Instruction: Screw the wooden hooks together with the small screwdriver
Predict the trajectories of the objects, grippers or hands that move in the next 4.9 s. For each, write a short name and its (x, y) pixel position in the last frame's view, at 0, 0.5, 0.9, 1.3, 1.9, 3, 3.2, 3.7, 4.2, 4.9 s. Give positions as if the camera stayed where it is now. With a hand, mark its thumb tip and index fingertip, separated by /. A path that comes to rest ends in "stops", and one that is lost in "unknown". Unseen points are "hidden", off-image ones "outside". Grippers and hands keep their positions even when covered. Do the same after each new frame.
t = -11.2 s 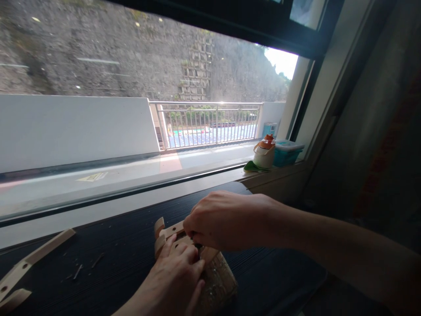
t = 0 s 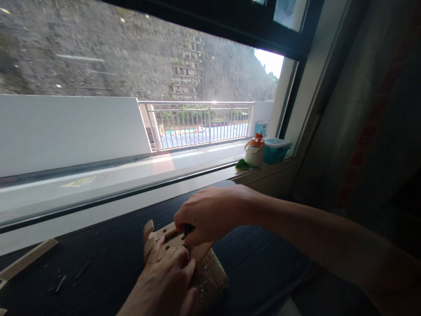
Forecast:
small black-handled screwdriver: (188, 235) (189, 244) (189, 239) (189, 243) (184, 248) (188, 239) (188, 238) (189, 240) (186, 238) (185, 240)
right hand: (189, 241)/(186, 238) (180, 237)/(188, 235) (193, 230)/(191, 236) (184, 235)/(189, 235) (181, 244)/(183, 244) (195, 235)/(180, 233) (196, 230)/(187, 236) (189, 235)/(186, 230) (178, 228)/(184, 228) (176, 234)/(184, 233)

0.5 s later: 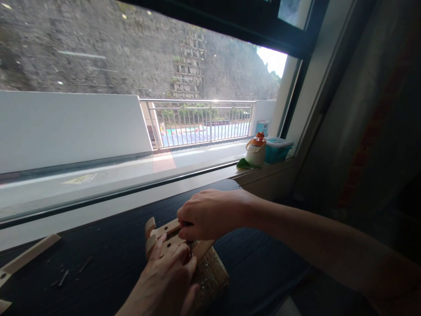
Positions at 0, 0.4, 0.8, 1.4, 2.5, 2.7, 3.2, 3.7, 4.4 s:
right hand: (181, 235)/(189, 233) (194, 229)/(192, 235) (185, 233)/(190, 233) (182, 243)/(184, 242) (196, 233)/(182, 232) (197, 229)/(188, 235) (190, 233)/(187, 229) (180, 227)/(185, 227) (178, 232)/(185, 231)

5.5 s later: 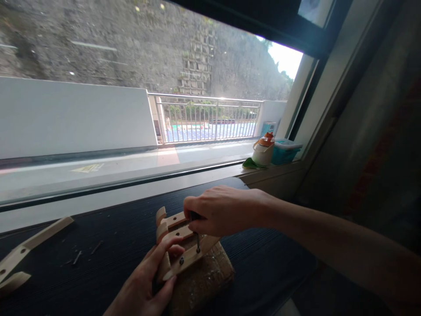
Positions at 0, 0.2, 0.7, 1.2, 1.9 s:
right hand: (192, 226)/(192, 221) (194, 227)/(196, 226) (190, 227)/(194, 220) (196, 225)/(200, 221) (206, 226)/(205, 224)

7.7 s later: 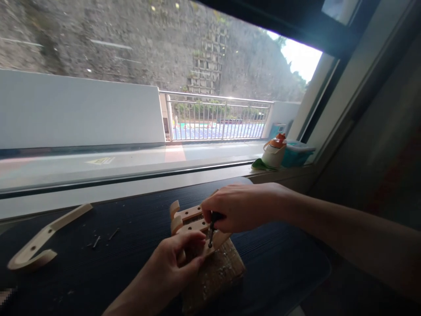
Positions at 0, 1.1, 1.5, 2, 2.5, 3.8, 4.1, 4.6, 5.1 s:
left hand: (205, 258)/(209, 239) (201, 253)/(208, 232) (201, 252)/(209, 236) (202, 249)/(208, 237) stops
right hand: (220, 227)/(214, 226) (213, 224)/(208, 226) (212, 218)/(208, 210) (206, 217)/(211, 213) (209, 218)/(207, 217) (213, 215)/(208, 218) (211, 219)/(209, 215) (204, 211)/(210, 211) (210, 214)/(210, 213)

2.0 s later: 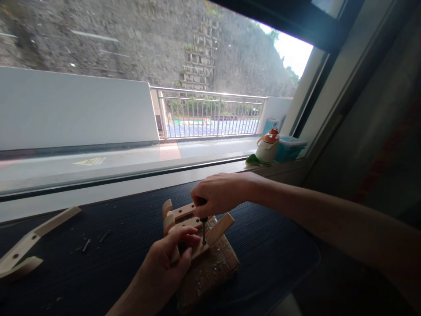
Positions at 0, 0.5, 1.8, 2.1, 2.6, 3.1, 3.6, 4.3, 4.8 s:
right hand: (198, 216)/(203, 211) (200, 216)/(199, 215) (204, 213)/(200, 216) (202, 217)/(201, 213) (195, 210)/(202, 209) (201, 212)/(202, 211) (207, 208)/(200, 212) (206, 210)/(202, 214) (204, 213)/(198, 211)

